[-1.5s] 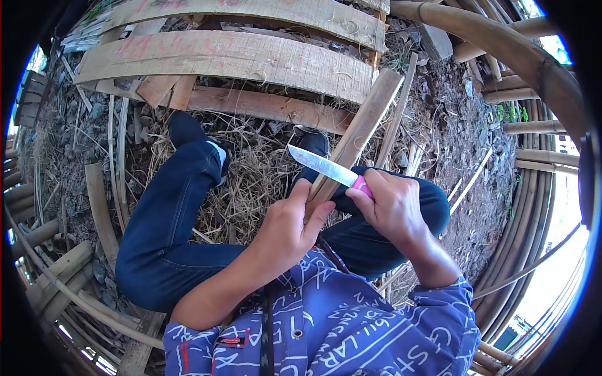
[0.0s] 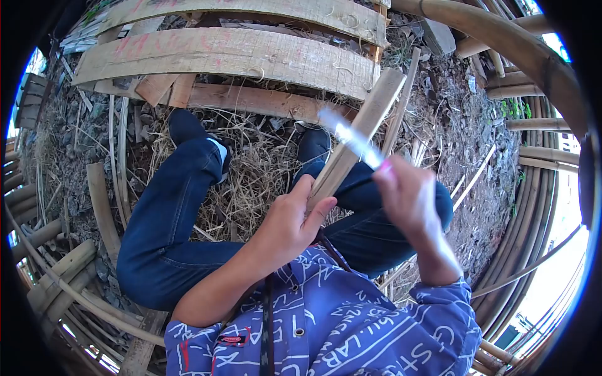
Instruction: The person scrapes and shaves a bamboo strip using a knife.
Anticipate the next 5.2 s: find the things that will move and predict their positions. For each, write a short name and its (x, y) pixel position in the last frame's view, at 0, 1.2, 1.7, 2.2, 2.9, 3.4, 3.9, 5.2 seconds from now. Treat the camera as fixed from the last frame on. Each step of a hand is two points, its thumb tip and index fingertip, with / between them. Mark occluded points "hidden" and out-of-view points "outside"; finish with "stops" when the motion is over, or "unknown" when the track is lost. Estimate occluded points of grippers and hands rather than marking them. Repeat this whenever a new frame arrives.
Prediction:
flat bamboo strip: (328, 181) (335, 188) (326, 177) (315, 179) (325, 185) (320, 181) (322, 195) (324, 195)
knife with pink handle: (365, 150) (412, 102) (405, 133) (342, 170) (375, 124) (394, 138) (336, 183) (339, 182)
left hand: (332, 198)/(313, 200) (336, 207)/(316, 208) (339, 207)/(329, 185) (332, 201)/(323, 197) (329, 203)/(323, 203) (332, 198)/(320, 208) (332, 203)/(336, 195) (333, 207)/(334, 199)
right hand: (371, 167)/(389, 172) (416, 112)/(422, 125) (407, 133)/(399, 155) (344, 182)/(364, 180) (374, 142)/(392, 147) (395, 148)/(394, 163) (339, 199)/(363, 198) (343, 198)/(368, 196)

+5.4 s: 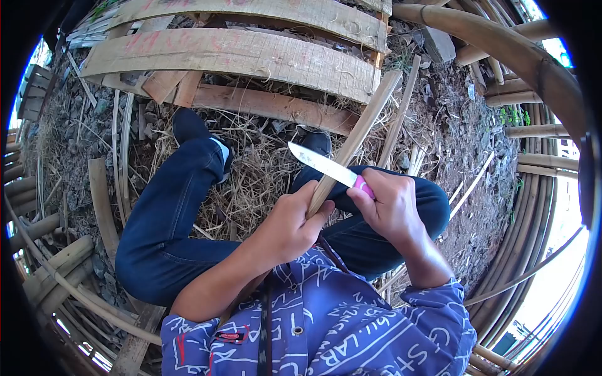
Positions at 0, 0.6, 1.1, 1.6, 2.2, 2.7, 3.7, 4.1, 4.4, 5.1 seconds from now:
knife with pink handle: (341, 174) (364, 176) (407, 129) (388, 155) (349, 165) (338, 178) (366, 150) (369, 148) (392, 121) (409, 157)
left hand: (332, 201)/(327, 199) (329, 202)/(325, 204) (338, 208)/(322, 216) (328, 198)/(320, 207) (323, 192)/(318, 206) (330, 194)/(324, 201) (330, 202)/(320, 206) (329, 204)/(318, 206) (325, 204)/(319, 208) (317, 189)/(326, 213)
right hand: (346, 187)/(370, 188) (365, 190)/(387, 194) (412, 146)/(416, 164) (395, 170)/(384, 189) (356, 182)/(367, 184) (345, 194)/(367, 193) (377, 168)/(386, 180) (374, 164)/(388, 176) (396, 134)/(401, 150) (408, 156)/(404, 174)

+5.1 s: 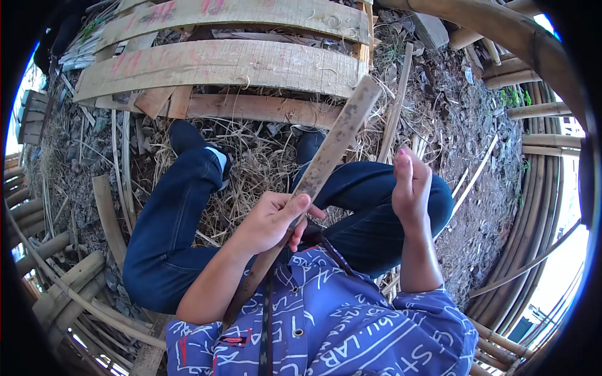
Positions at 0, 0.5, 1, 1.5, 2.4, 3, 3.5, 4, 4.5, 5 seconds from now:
flat bamboo strip: (309, 185) (310, 185) (312, 185) (310, 195) (315, 189) (314, 188) (305, 208) (305, 213) (304, 210) (313, 204)
knife with pink handle: (402, 150) (376, 149) (353, 163) (331, 183) (342, 170) (407, 168) (316, 200) (310, 202) (312, 200) (366, 129)
left hand: (305, 192)/(319, 215) (317, 212)/(311, 205) (314, 207)/(309, 205) (313, 207)/(307, 199) (319, 203)/(310, 200) (321, 202)/(310, 198) (323, 223)/(314, 215) (314, 217)/(312, 211) (308, 215)/(306, 211) (312, 218)/(307, 214)
right hand: (400, 150)/(399, 169) (379, 163)/(382, 178) (357, 178)/(370, 188) (335, 197)/(362, 197) (348, 180)/(371, 182) (399, 165)/(400, 188) (318, 213)/(344, 215) (312, 216)/(337, 215) (310, 215)/(338, 208) (364, 145)/(382, 158)

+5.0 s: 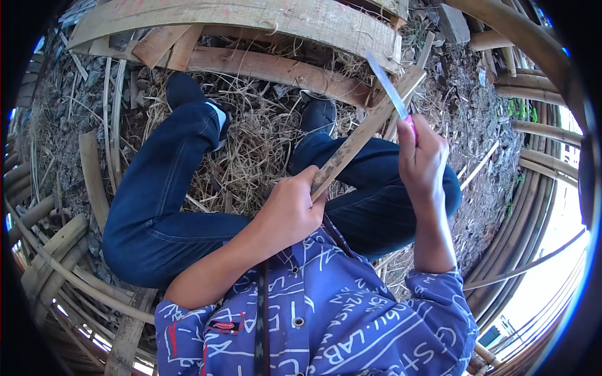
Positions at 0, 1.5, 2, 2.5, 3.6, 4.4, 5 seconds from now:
flat bamboo strip: (326, 175) (328, 170) (336, 182) (332, 184) (331, 168) (329, 174) (326, 168)
knife with pink handle: (398, 103) (384, 149) (420, 107) (420, 157) (364, 161) (341, 163) (342, 149)
left hand: (324, 190)/(318, 185) (335, 186)/(326, 183) (339, 196)/(329, 190) (328, 200)/(328, 205) (352, 186)/(337, 183) (342, 184)/(339, 177) (343, 182)/(339, 167)
right hand: (394, 119)/(408, 137) (387, 165)/(396, 180) (422, 121)/(421, 139) (421, 159)/(414, 180) (364, 180)/(382, 190) (341, 177)/(370, 179) (341, 168)/(371, 169)

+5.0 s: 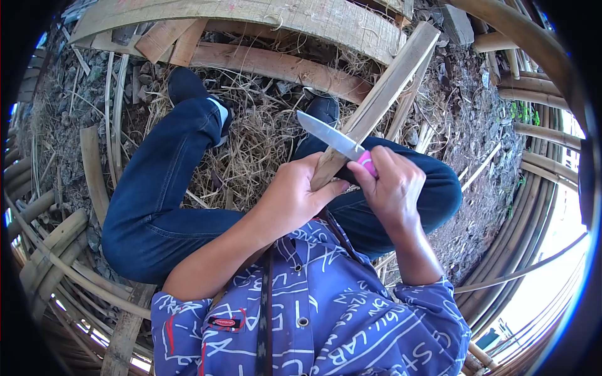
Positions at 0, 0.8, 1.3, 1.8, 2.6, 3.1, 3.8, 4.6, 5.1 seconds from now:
flat bamboo strip: (328, 165) (332, 157) (332, 158) (326, 146) (335, 143) (342, 144) (345, 145) (346, 146) (343, 151)
knife with pink handle: (345, 146) (373, 106) (478, 73) (407, 118) (351, 128) (355, 130) (375, 105) (458, 105) (386, 132)
left hand: (345, 179)/(342, 164) (348, 174)/(341, 159) (343, 185)/(337, 179) (326, 171)/(320, 167) (358, 166)/(344, 145) (346, 159)/(330, 154) (343, 161)/(331, 153) (350, 164)/(328, 164) (355, 168)/(338, 163)
right hand: (344, 165)/(373, 166) (375, 124)/(402, 134) (479, 89)/(470, 106) (418, 130)/(394, 160) (352, 146)/(380, 153) (358, 147)/(384, 157) (380, 121)/(403, 129) (456, 111)/(444, 137) (386, 147)/(392, 170)

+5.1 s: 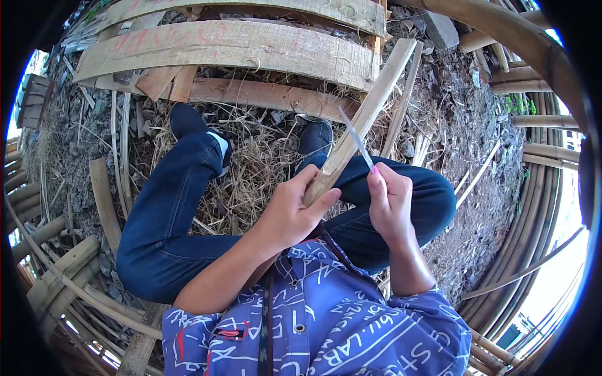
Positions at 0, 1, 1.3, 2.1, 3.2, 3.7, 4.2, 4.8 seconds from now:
flat bamboo strip: (326, 176) (327, 186) (331, 180) (333, 179) (329, 177) (325, 181) (336, 200) (324, 184)
knife with pink handle: (365, 154) (337, 171) (369, 126) (405, 77) (403, 87) (410, 101) (454, 70) (395, 92)
left hand: (338, 190)/(324, 187) (340, 198)/(336, 191) (339, 197)/(334, 193) (341, 196)/(334, 195) (332, 204)/(326, 204) (330, 206)/(323, 206) (333, 218)/(328, 211) (331, 210)/(322, 208)
right hand: (364, 169)/(376, 188) (341, 184)/(367, 188) (369, 143)/(391, 153) (407, 91)/(420, 102) (408, 98)/(419, 113) (418, 115)/(422, 131) (455, 85)/(457, 106) (398, 110)/(403, 127)

